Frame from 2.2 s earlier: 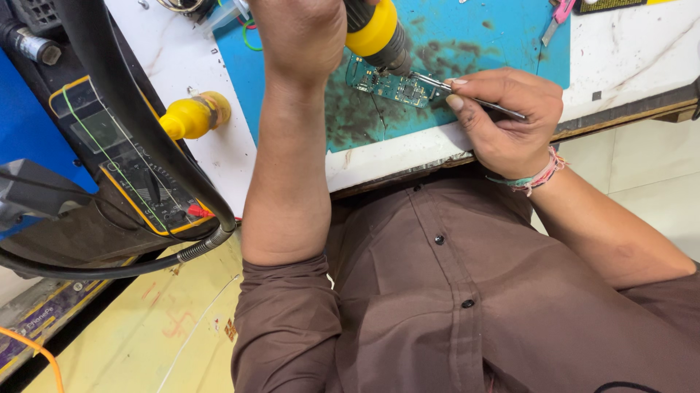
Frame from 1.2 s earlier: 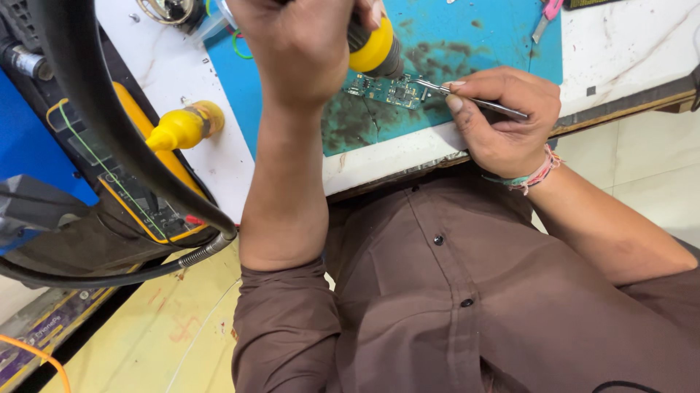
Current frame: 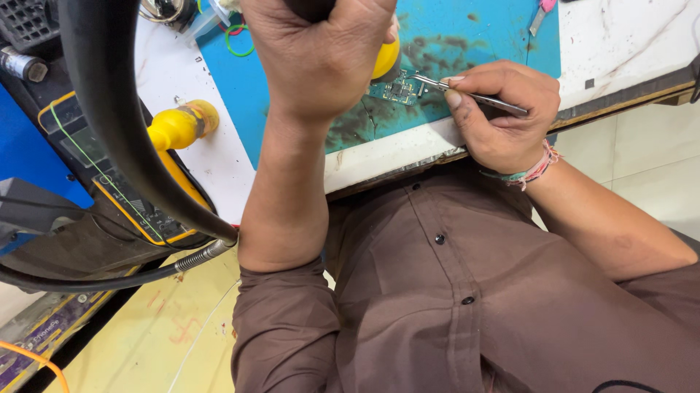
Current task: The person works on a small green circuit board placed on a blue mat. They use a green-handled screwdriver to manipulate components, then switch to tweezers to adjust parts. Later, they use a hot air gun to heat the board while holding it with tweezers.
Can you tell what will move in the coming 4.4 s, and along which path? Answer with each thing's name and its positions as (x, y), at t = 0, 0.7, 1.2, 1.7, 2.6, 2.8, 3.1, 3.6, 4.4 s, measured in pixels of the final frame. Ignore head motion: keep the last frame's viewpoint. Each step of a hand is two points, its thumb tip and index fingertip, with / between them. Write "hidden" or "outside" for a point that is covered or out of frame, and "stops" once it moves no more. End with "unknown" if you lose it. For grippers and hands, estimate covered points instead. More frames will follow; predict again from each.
black and yellow hot air gun: (317, 9) (320, 11) (312, 0) outside outside (304, 2) (311, 4) (320, 6) (322, 9)
left hand: outside/(376, 13) outside/(380, 12) outside outside outside outside outside outside outside

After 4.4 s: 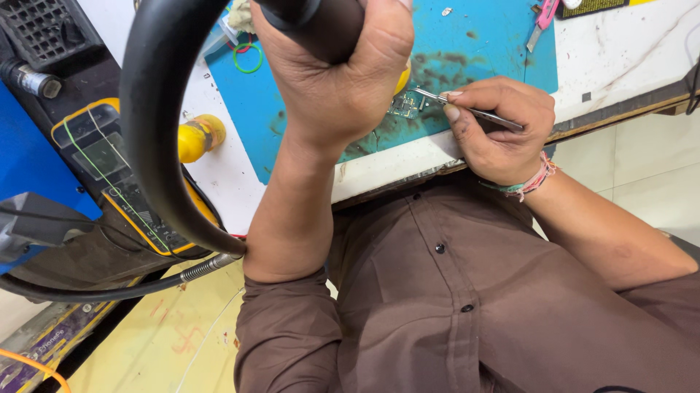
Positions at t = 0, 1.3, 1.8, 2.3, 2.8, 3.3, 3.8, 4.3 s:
left hand: outside/(394, 20) outside/(373, 16) (393, 4)/(363, 8) (397, 2)/(373, 21) (398, 1)/(375, 29) (397, 3)/(373, 26) (398, 3)/(376, 26) (395, 6)/(368, 18)

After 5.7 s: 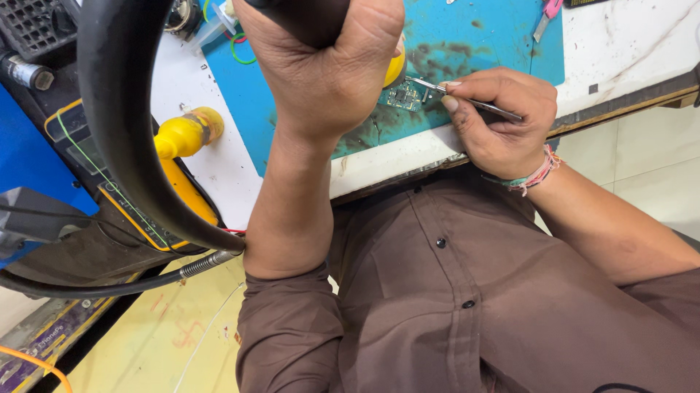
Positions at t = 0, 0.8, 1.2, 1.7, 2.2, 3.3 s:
black and yellow hot air gun: (314, 21) (313, 21) (316, 20) (322, 22) (324, 24) (282, 147)
left hand: outside/(374, 19) outside/(373, 20) outside/(379, 21) outside/(386, 27) outside/(383, 21) (291, 127)/(282, 133)

